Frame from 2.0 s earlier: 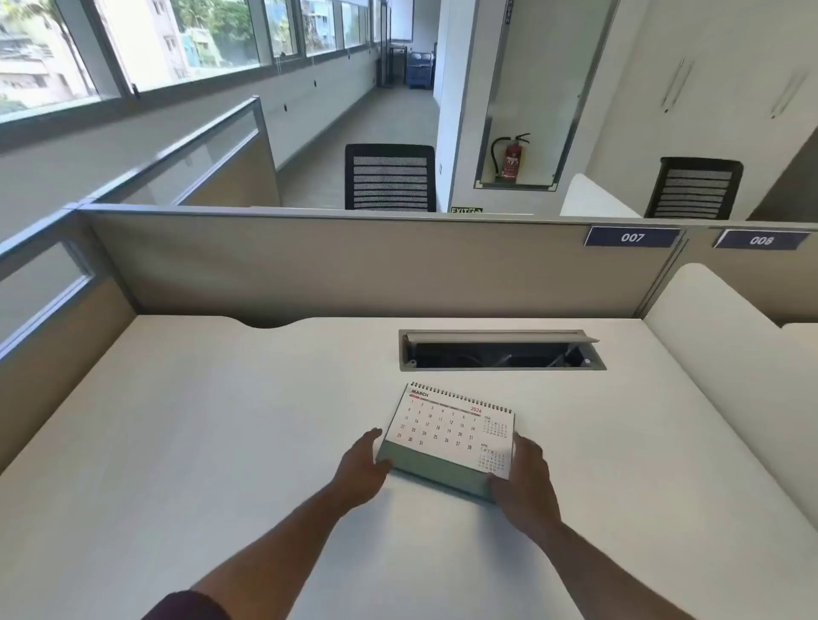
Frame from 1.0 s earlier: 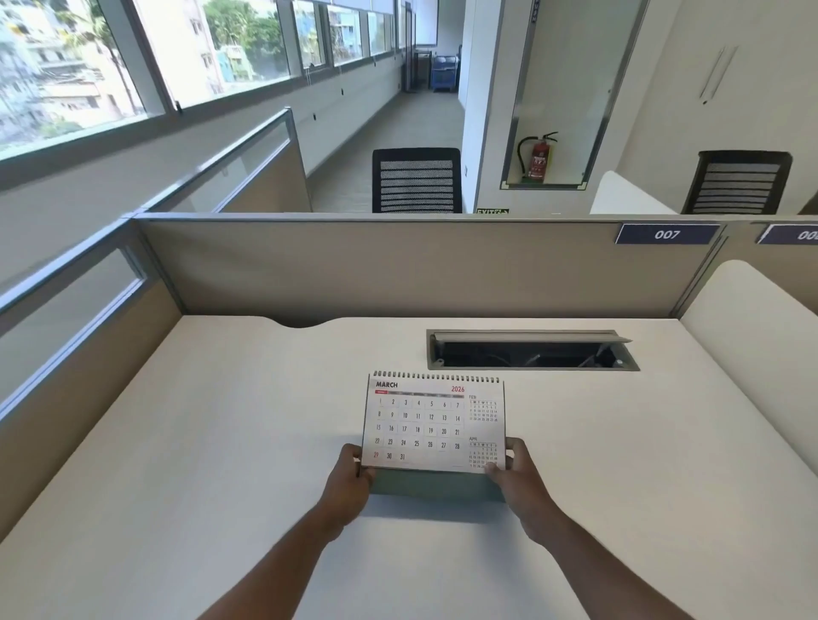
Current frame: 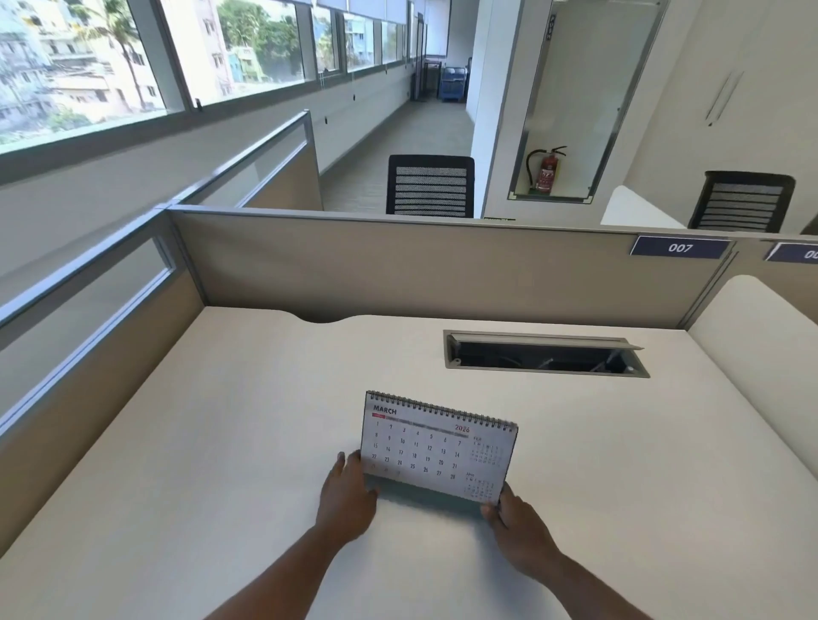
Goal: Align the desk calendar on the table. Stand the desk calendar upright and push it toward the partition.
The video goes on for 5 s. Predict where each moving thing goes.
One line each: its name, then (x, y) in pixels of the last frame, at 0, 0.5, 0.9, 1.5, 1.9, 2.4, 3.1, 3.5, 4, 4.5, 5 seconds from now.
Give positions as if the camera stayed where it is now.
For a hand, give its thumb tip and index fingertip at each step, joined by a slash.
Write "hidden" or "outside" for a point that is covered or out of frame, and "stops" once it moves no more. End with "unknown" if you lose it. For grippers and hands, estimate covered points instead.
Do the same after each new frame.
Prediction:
spiral-bound desk calendar: (436, 451) (406, 422) (391, 417) (398, 447) (395, 446) (373, 412) (366, 338) (365, 331) stops
left hand: (373, 487)/(361, 455) (432, 500)/(404, 456) (390, 484)/(385, 459) (311, 465)/(315, 468) (317, 449)/(323, 454) (295, 403)/(313, 411) (306, 330)/(319, 336) (308, 322)/(319, 330) (306, 328)/(325, 338) (307, 337)/(319, 345) (312, 354)/(318, 353)
right hand: (487, 505)/(483, 490) (433, 522)/(432, 482) (420, 535)/(390, 494) (459, 439)/(457, 435) (470, 426)/(445, 444) (445, 407)/(429, 417) (424, 334)/(414, 339) (419, 330)/(408, 337) (420, 323)/(401, 333) (418, 344)/(403, 348) (409, 362)/(409, 351)

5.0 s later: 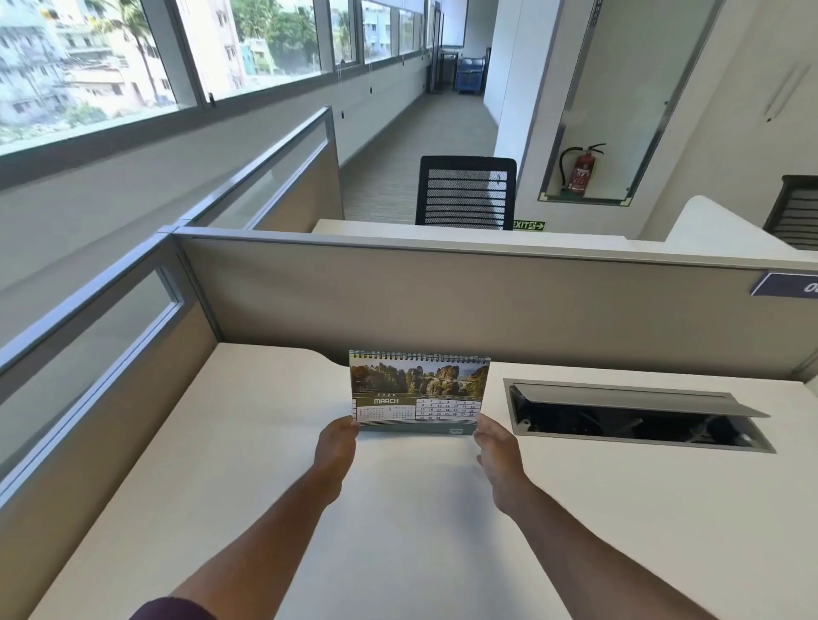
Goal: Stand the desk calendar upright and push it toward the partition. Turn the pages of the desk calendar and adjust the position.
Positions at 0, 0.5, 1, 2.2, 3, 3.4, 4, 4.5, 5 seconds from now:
left hand: (353, 425)/(359, 420) (355, 432)/(348, 439) (342, 415)/(346, 425) (344, 357)/(347, 345) (361, 413)/(357, 395) (353, 416)/(349, 409) (337, 380)/(354, 401) (346, 341)/(362, 334) (343, 359)/(346, 349)
right hand: (478, 437)/(474, 418) (471, 428)/(475, 435) (482, 423)/(478, 430) (499, 358)/(490, 347) (477, 416)/(478, 405) (466, 419)/(477, 416) (497, 383)/(486, 413) (507, 326)/(477, 335) (492, 360)/(492, 350)

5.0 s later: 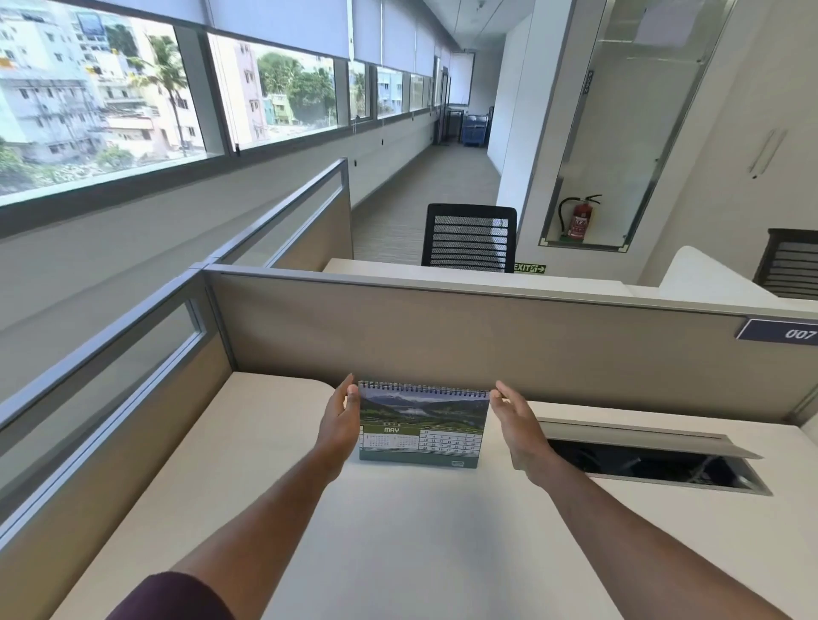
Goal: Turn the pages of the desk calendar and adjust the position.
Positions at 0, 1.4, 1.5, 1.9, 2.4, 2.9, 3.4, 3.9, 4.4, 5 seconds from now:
left hand: (354, 388)/(357, 380) (360, 440)/(358, 446) (356, 426)/(360, 441) (317, 368)/(362, 380) (346, 371)/(364, 374) (353, 381)/(359, 390) (349, 382)/(358, 396) (348, 376)/(358, 387) (348, 378)/(363, 388) (357, 387)/(369, 392)
right hand: (492, 393)/(492, 385) (478, 449)/(486, 446) (485, 436)/(483, 445) (515, 381)/(480, 389) (488, 395)/(479, 379) (496, 409)/(485, 404) (499, 400)/(481, 412) (491, 398)/(473, 402) (494, 396)/(475, 400) (499, 397)/(481, 402)

